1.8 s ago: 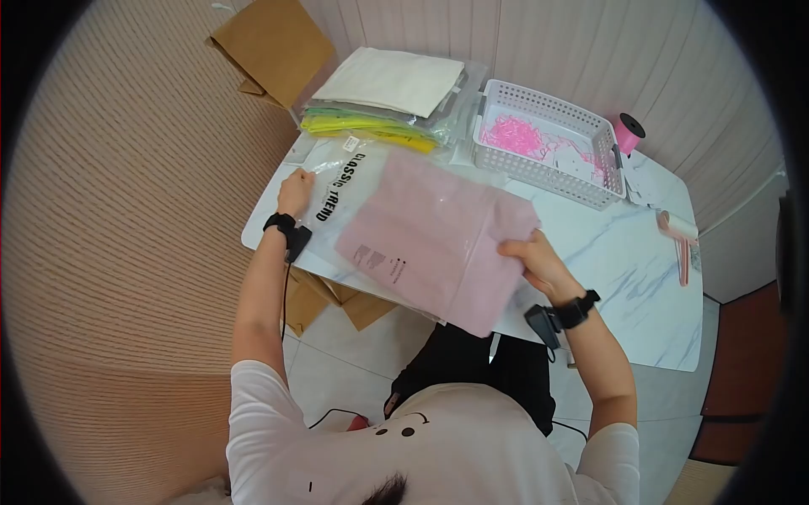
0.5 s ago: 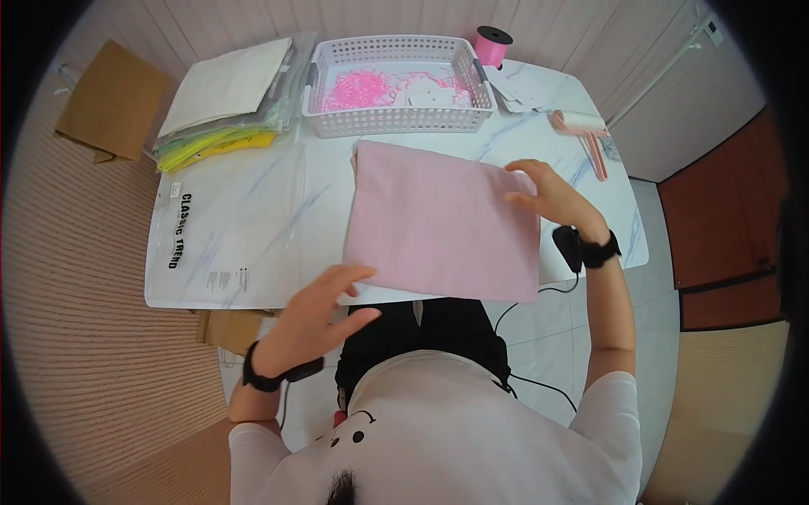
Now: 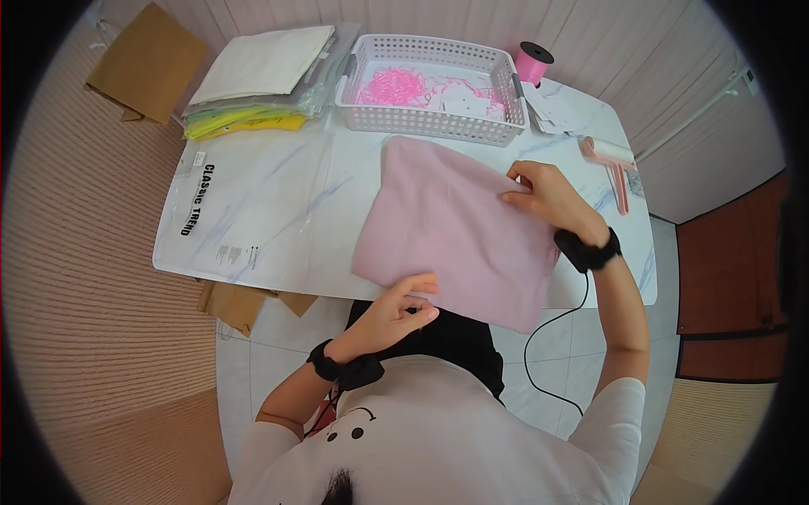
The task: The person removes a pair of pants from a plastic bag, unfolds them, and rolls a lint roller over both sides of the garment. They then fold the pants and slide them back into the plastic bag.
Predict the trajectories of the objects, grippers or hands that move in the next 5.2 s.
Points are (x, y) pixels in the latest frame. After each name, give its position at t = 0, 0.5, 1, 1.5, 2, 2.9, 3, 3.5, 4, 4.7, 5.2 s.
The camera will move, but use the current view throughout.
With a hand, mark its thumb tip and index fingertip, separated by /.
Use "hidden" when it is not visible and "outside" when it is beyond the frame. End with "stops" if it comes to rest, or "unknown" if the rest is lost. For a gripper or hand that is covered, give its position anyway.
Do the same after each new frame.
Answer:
pink pants: (455, 231) (426, 271) (461, 224) (470, 226) (470, 215) (458, 229) (465, 225) (459, 215) (432, 235) stops
clear printed plastic bag: (247, 208) (247, 208) (247, 208) (247, 208) (247, 208) (247, 208) (247, 208) (247, 208) (247, 208) (247, 208) (181, 141)
left hand: (433, 314)/(433, 279) (396, 295)/(424, 262) (364, 277)/(360, 249) (379, 264)/(358, 222) (405, 272)/(394, 229) (399, 303)/(407, 277) (395, 298)/(402, 271) (316, 236)/(326, 213) (293, 227)/(281, 195) (251, 289)/(251, 269) (111, 118)/(113, 119)
right hand: (512, 202)/(513, 181) (505, 296)/(500, 285) (473, 315)/(463, 267) (534, 183)/(530, 179) (521, 195)/(527, 188) (496, 208)/(497, 165) (512, 212)/(511, 168) (597, 210)/(589, 208) (572, 253)/(572, 235) (452, 281)/(447, 263) (492, 278)/(490, 262)

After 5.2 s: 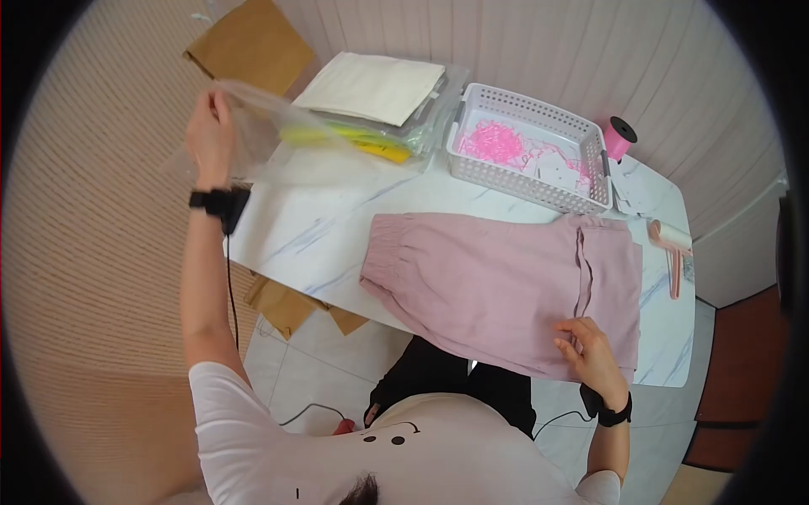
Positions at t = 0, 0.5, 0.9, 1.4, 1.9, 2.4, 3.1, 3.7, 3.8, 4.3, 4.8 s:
pink pants: (506, 290) (506, 290) (506, 290) (515, 292) (515, 294) (513, 295) (546, 291) (534, 299) (525, 300) (500, 282) (493, 284)
clear printed plastic bag: (284, 141) (338, 87) (343, 94) (319, 73) (311, 91) (333, 31) (375, 87) stops
left hand: (220, 95)/(220, 97) (403, 62)/(418, 56) (417, 116)/(430, 110) (392, 38)/(406, 26) (379, 46)/(386, 44) (393, 9)/outside (403, 203)/(399, 168) (404, 253)/(390, 206) (385, 249)/(376, 203) (278, 207)/(264, 179) (279, 207)/(264, 189)
right hand: (561, 344)/(562, 329) (582, 354)/(584, 342) (582, 352)/(594, 330) (621, 339)/(626, 327) (677, 348)/(678, 342) (668, 352)/(668, 345) (594, 340)/(611, 322) (603, 340)/(609, 334) (631, 332)/(630, 332) (678, 364)/(681, 364) (667, 317)/(659, 331)

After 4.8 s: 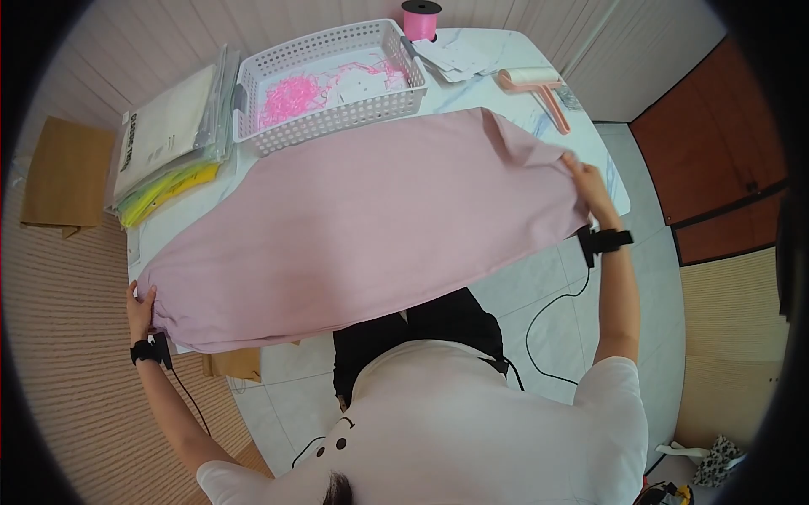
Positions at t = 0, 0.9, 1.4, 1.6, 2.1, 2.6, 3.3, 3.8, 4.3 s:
pink pants: (360, 227) (374, 221) (313, 245) stops
pink-handled lint roller: (535, 87) (535, 87) (532, 66) (342, 135) (153, 293) (153, 301) (481, 187) (359, 242) (594, 215)
left hand: (153, 288)/(137, 282) (159, 305)/(148, 292) (134, 318)/(136, 319) (140, 310)/(146, 307) stops
right hand: (565, 155)/(566, 173) (556, 113)/(558, 107) (570, 93)/(565, 85) (402, 137)/(397, 123) (171, 285)/(167, 268) (171, 287)/(162, 271) (534, 188)/(511, 161) (409, 233)/(375, 221) (627, 235)/(615, 210)

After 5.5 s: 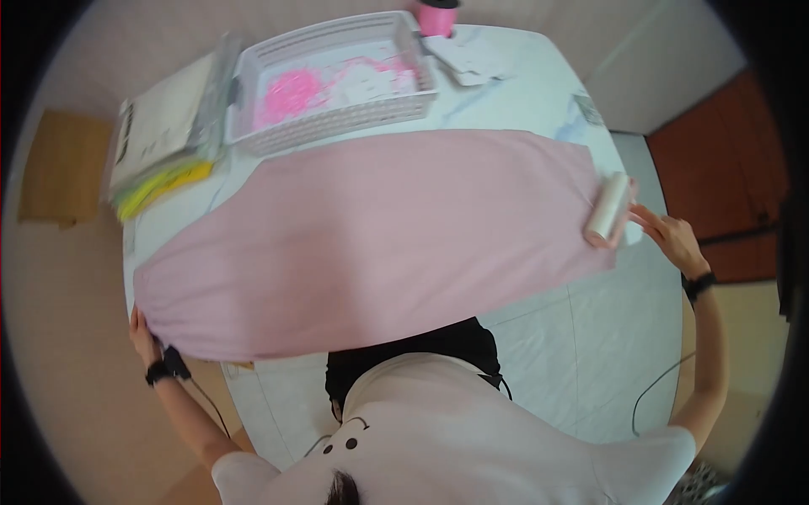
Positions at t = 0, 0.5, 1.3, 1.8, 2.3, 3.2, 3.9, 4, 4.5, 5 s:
pink pants: (367, 242) (367, 242) (367, 242) (374, 228) (352, 229) (352, 220) (349, 211) (347, 208) (370, 214) (357, 219)
pink-handled lint roller: (613, 212) (205, 262) (577, 225) (546, 253) (621, 178) (592, 148) (480, 155) (489, 152) (569, 125) (560, 107)
left hand: (139, 309)/(140, 301) (139, 307)/(140, 299) (142, 305)/(138, 298) (160, 339)/(157, 321) (120, 311)/(125, 305) (137, 274)/(120, 268) (153, 258)/(142, 253) (147, 263)/(138, 257) (159, 250)/(137, 243) (129, 246)/(131, 238)
right hand: (646, 230)/(638, 202) (248, 250)/(223, 236) (611, 250)/(613, 224) (571, 283)/(582, 276) (621, 221)/(622, 212) (578, 198)/(584, 189) (520, 187)/(533, 182) (528, 182)/(540, 179) (579, 175)/(593, 163) (588, 152)/(595, 146)

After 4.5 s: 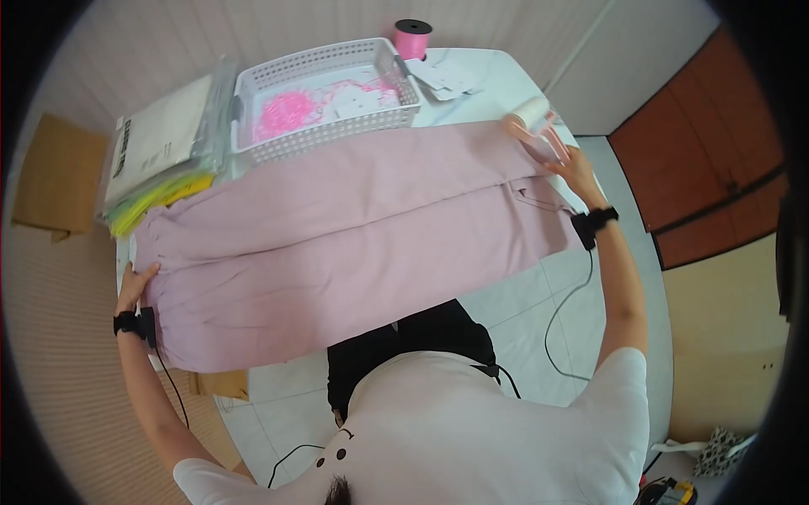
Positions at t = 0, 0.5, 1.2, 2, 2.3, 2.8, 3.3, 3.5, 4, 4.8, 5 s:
pink-handled lint roller: (533, 125) (524, 112) (539, 174) (500, 163) (207, 290) (177, 317) (371, 252) (305, 281) (475, 237) (483, 238) (516, 227)
left hand: (156, 266)/(131, 261) (128, 257)/(127, 252) (284, 354)/(277, 317) (151, 319)/(132, 321) (147, 315)/(143, 314) (145, 320)/(145, 318) stops
right hand: (547, 166)/(558, 155) (552, 147)/(558, 141) (550, 212)/(559, 201) (534, 194)/(537, 183) (256, 278)/(244, 252) (207, 310)/(191, 290) (428, 251)/(398, 226) (364, 282)/(331, 257) (523, 247)/(505, 223) (533, 249)/(516, 224) (559, 237)/(545, 213)

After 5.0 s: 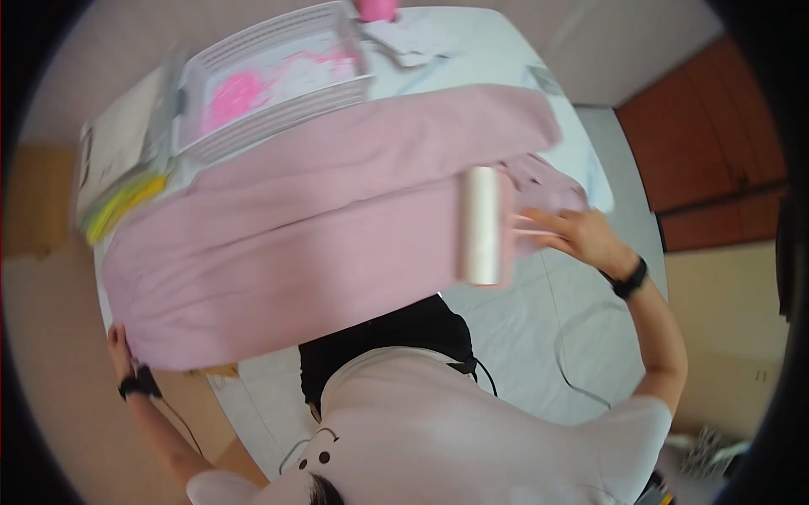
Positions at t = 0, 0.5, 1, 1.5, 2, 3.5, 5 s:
pink pants: (329, 221) (329, 221) (329, 221) (329, 221) (329, 221) (340, 217) (351, 216)
pink-handled lint roller: (488, 227) (439, 186) (114, 287) (202, 218) (283, 196) (525, 81) (545, 69)
left hand: (121, 324)/(122, 321) (102, 304)/(111, 306) (118, 288)/(115, 281) (118, 292)/(117, 281) (118, 290)/(118, 280) (236, 256)/(233, 221) (134, 218)/(132, 214)
right hand: (542, 243)/(527, 212) (503, 204)/(484, 166) (127, 273)/(120, 258) (231, 200)/(210, 184) (344, 191)/(322, 160) (547, 122)/(558, 127) (563, 114)/(573, 121)

